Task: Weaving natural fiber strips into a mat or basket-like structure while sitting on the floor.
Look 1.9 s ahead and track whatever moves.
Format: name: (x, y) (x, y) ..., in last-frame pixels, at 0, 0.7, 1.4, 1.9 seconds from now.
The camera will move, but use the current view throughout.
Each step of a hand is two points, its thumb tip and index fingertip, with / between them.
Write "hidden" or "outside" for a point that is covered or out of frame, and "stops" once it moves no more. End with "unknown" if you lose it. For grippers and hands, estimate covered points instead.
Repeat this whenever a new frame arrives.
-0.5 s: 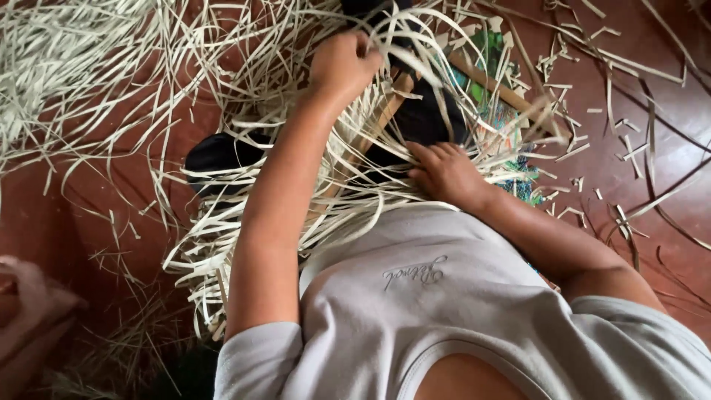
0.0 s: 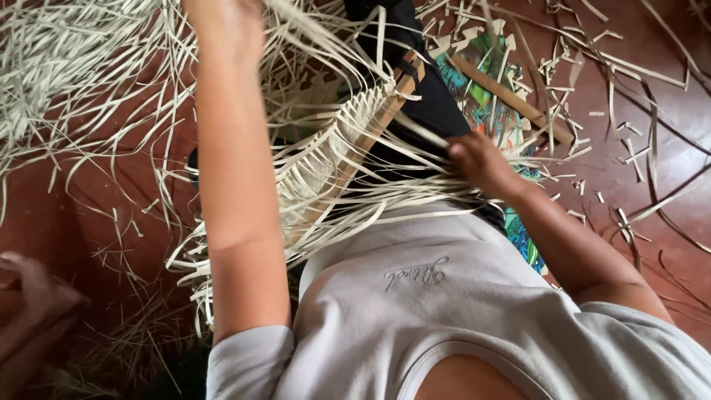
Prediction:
partly woven fiber mat: (328, 161) (340, 161) (338, 167) (345, 174)
bunch of pale fiber strips: (328, 44) (372, 54) (371, 61) (377, 68)
left hand: outside (393, 98)/(356, 108) (395, 100)/(356, 117) (390, 114)/(356, 116)
right hand: (447, 151)/(440, 145) (400, 87)/(393, 81) (417, 73)/(405, 68) (416, 102)/(412, 95)

